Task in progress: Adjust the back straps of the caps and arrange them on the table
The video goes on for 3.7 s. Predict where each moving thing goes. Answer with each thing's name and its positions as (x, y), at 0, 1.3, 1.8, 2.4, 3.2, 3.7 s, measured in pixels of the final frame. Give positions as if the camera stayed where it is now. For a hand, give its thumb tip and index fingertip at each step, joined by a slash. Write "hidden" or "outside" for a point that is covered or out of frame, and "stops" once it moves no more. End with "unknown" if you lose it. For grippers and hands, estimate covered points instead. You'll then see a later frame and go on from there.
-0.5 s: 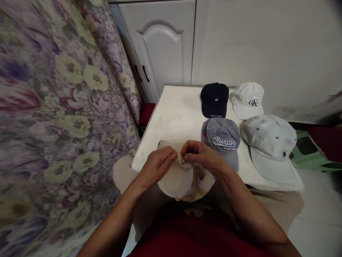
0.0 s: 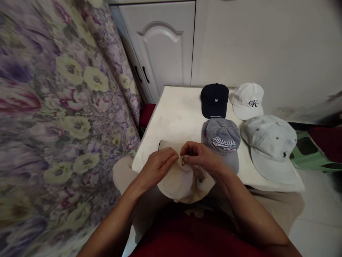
beige baseball cap: (184, 178) (186, 182) (187, 182) (184, 181) (178, 178) (167, 183)
left hand: (178, 156)/(177, 165) (177, 160)/(165, 170) (179, 160)/(168, 170) (182, 162)/(174, 172) (171, 169)/(172, 170) (145, 161)/(158, 156)
right hand: (182, 162)/(183, 156) (182, 168)/(180, 161) (184, 167)/(183, 162) (183, 168)/(181, 157) (188, 162)/(185, 152) (191, 149)/(188, 149)

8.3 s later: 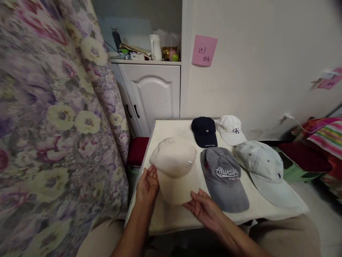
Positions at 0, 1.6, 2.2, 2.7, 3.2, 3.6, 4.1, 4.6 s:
beige baseball cap: (175, 169) (177, 138) stops
left hand: (150, 169)/(153, 165) (159, 172)/(158, 170) (160, 172)/(160, 169) (161, 171)/(161, 169) (164, 171)/(164, 169) (173, 173)/(173, 174) (174, 172)/(173, 172) (188, 179)/(187, 179)
right hand: (191, 193)/(188, 185) (185, 149)/(183, 150) (185, 153)/(183, 153) unknown

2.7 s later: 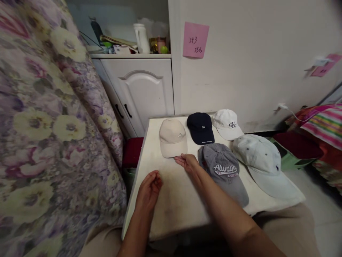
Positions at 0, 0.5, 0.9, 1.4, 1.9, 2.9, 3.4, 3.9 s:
left hand: (157, 174)/(157, 172) (161, 174)/(160, 172) (170, 175)/(170, 176) (171, 174)/(170, 174) (186, 180)/(185, 180) (187, 178)/(186, 179) (188, 179)/(186, 179) (185, 179)/(185, 179)

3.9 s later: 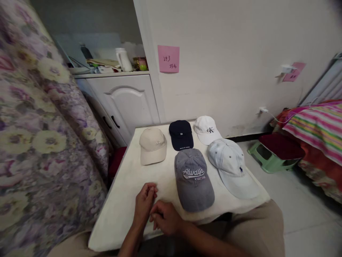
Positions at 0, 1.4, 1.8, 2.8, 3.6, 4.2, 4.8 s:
left hand: (155, 187)/(156, 187) (171, 189)/(173, 189) (173, 188)/(174, 192) (172, 196)/(167, 201) (171, 198)/(167, 201) (173, 205)/(169, 207) (185, 203)/(190, 208)
right hand: (155, 219)/(152, 219) (174, 228)/(170, 229) (175, 230)/(172, 227) (175, 229)/(171, 228) (175, 228)/(173, 230) (175, 229)/(172, 228) (183, 212)/(180, 212)

